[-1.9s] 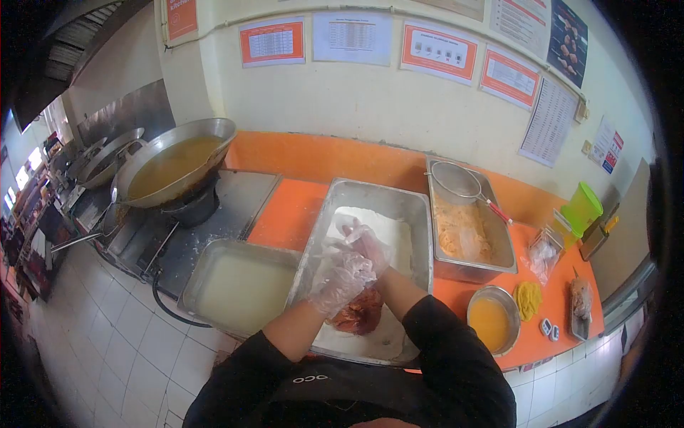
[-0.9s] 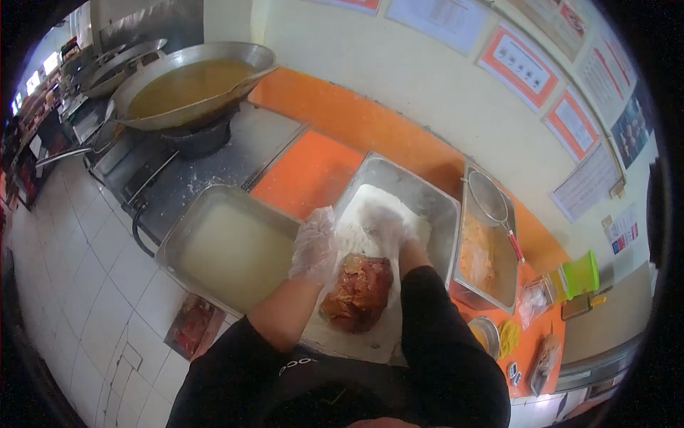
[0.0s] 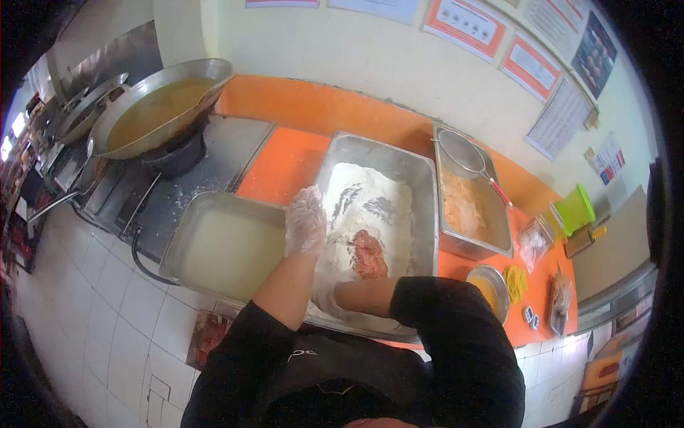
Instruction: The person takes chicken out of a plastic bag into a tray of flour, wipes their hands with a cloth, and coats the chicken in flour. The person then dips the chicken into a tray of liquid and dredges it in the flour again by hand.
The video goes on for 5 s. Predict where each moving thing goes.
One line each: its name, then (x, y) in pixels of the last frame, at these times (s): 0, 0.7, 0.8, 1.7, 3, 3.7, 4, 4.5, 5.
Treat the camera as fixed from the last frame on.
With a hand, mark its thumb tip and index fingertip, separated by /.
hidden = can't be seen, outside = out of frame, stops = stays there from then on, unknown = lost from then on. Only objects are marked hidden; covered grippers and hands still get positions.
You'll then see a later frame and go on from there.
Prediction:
pile of raw chicken pieces: (363, 259) (361, 270) (365, 261) (363, 259) (365, 266) (365, 254) (363, 250) (365, 247) (363, 238)
left hand: (314, 195)/(313, 200) (357, 300)/(351, 284) (365, 287)/(357, 275) (357, 246)/(351, 247) (333, 321)/(330, 311) (358, 276)/(348, 260) (340, 241)/(336, 227) (348, 271)/(339, 263) (346, 232)/(336, 227)
right hand: (306, 298)/(301, 294) (371, 281)/(364, 271) (366, 274)/(361, 264) (366, 231)/(360, 229) (365, 312)/(362, 306) (365, 276)/(368, 251) (371, 253)/(375, 242) (365, 282)/(363, 274) (367, 239)/(370, 226)

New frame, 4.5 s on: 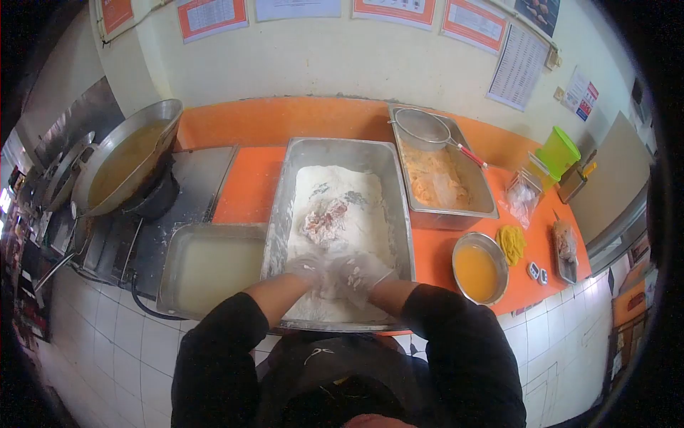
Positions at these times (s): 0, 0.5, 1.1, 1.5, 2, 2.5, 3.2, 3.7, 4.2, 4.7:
pile of raw chicken pieces: (336, 244) (332, 236) (335, 250) (336, 251) (333, 254) (335, 258) (338, 258) (337, 260) (338, 264) (340, 187)
left hand: (326, 271)/(317, 265) (319, 234)/(310, 231) (329, 256)/(320, 255) (321, 240)/(316, 232) (321, 228)/(313, 219) (319, 248)/(311, 243) (317, 241)/(314, 237) (310, 236)/(306, 232) (321, 231)/(319, 228) (311, 214)/(306, 213)
right hand: (345, 278)/(342, 271) (335, 236)/(337, 222) (336, 227)/(338, 221) (333, 232)/(333, 226) (337, 221)/(339, 214) (336, 246)/(338, 243) (346, 218)/(349, 217) (350, 226)/(354, 222) (347, 186)/(351, 172) (323, 266)/(322, 263)

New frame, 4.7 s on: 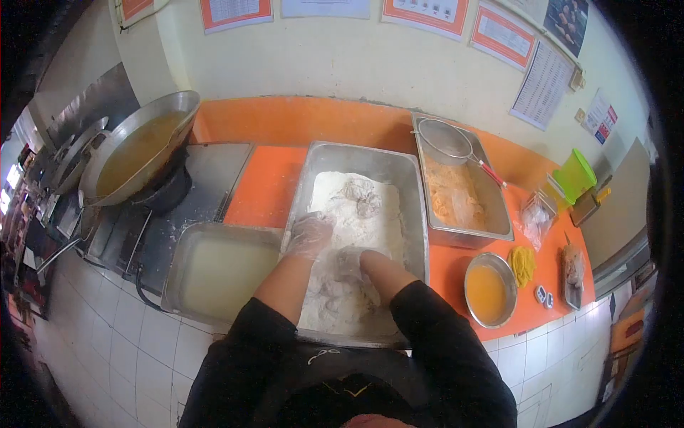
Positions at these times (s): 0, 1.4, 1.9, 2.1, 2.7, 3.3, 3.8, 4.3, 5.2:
left hand: (328, 223)/(322, 221) (323, 218)/(318, 215) (326, 221)/(323, 218) (324, 218)/(323, 217) (325, 219)/(320, 217) (345, 225)/(340, 214) (325, 253)/(324, 249) (347, 241)/(345, 230) (346, 227)/(338, 226)
right hand: (335, 277)/(334, 273) (320, 275)/(318, 271) (348, 268)/(346, 261) (350, 265)/(346, 260) (340, 224)/(339, 216) (356, 197)/(366, 181) (349, 303)/(343, 295) (348, 302)/(340, 295) (370, 277)/(368, 272)

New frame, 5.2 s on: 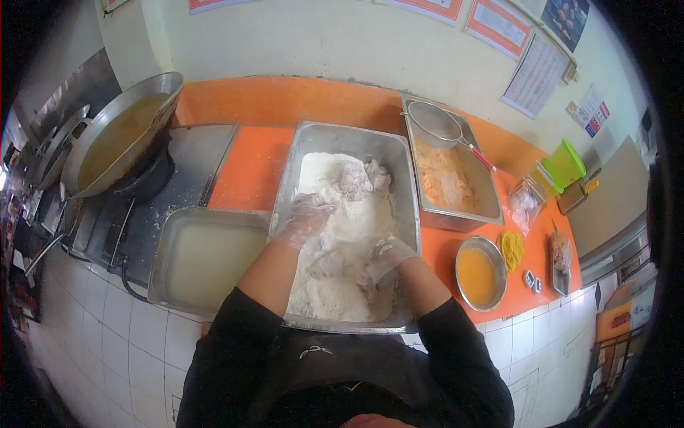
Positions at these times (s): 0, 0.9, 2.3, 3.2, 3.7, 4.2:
left hand: (337, 209)/(328, 208) (343, 251)/(340, 237) (343, 228)/(329, 213) (321, 215)/(314, 201) (337, 241)/(337, 228) (313, 242)/(311, 241)
right hand: (362, 260)/(359, 255) (356, 207)/(360, 201) (343, 203)/(352, 183) (351, 266)/(346, 250) (345, 290)/(343, 281) (334, 293)/(333, 281)

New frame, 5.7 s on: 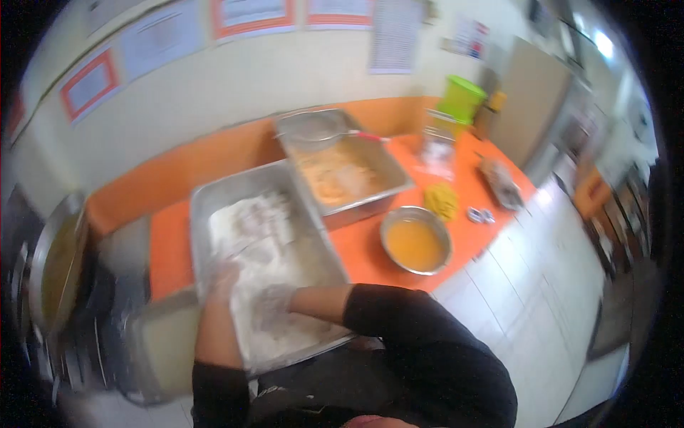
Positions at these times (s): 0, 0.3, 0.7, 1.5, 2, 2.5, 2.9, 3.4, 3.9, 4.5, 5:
left hand: (234, 266)/(233, 262) (221, 262)/(219, 265) (223, 256)/(223, 249) (267, 260)/(264, 258) (277, 266)/(277, 262) (261, 292)/(259, 284) (258, 292)/(251, 293) (264, 279)/(257, 277) (241, 263)/(234, 261) (241, 263)/(235, 262) (263, 294)/(258, 288)
right hand: (262, 322)/(262, 323) (248, 328)/(251, 328) (248, 271)/(241, 267) (246, 241)/(252, 211) (254, 230)/(259, 206) (281, 265)/(271, 258) (284, 295)/(276, 292) (279, 263)/(269, 257) (260, 324)/(257, 320) (258, 276)/(253, 263) (273, 285)/(274, 281)

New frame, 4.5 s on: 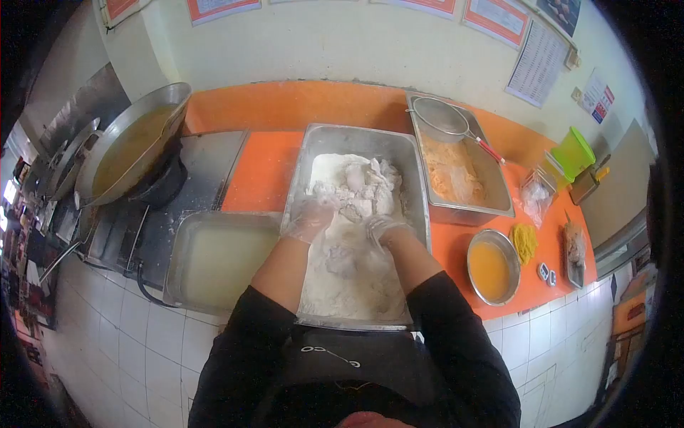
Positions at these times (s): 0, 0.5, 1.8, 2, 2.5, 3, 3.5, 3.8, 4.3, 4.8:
flour-coated chicken piece: hidden hidden hidden hidden (339, 243) (333, 256) (333, 251) (322, 253) (216, 245) (203, 282)
flour-coated chicken piece: hidden hidden hidden hidden hidden (376, 274) (388, 248) (370, 248) (274, 217) (235, 265)
left hand: (335, 213)/(329, 209) (341, 251)/(337, 243) (346, 240)/(339, 233) (360, 216)/(348, 207) (346, 244)/(338, 235) (342, 232)/(335, 224) (337, 234)/(323, 218) (306, 229)/(292, 218) (200, 224)/(194, 221) (199, 272)/(197, 270)
right hand: (349, 232)/(349, 218) (355, 247)/(355, 243) (353, 243)/(353, 243) (352, 241)/(350, 240) (366, 291)/(365, 294) (372, 267)/(373, 268) (376, 238)/(382, 238) (360, 223)/(362, 199) (271, 214)/(279, 197) (246, 257)/(238, 254)

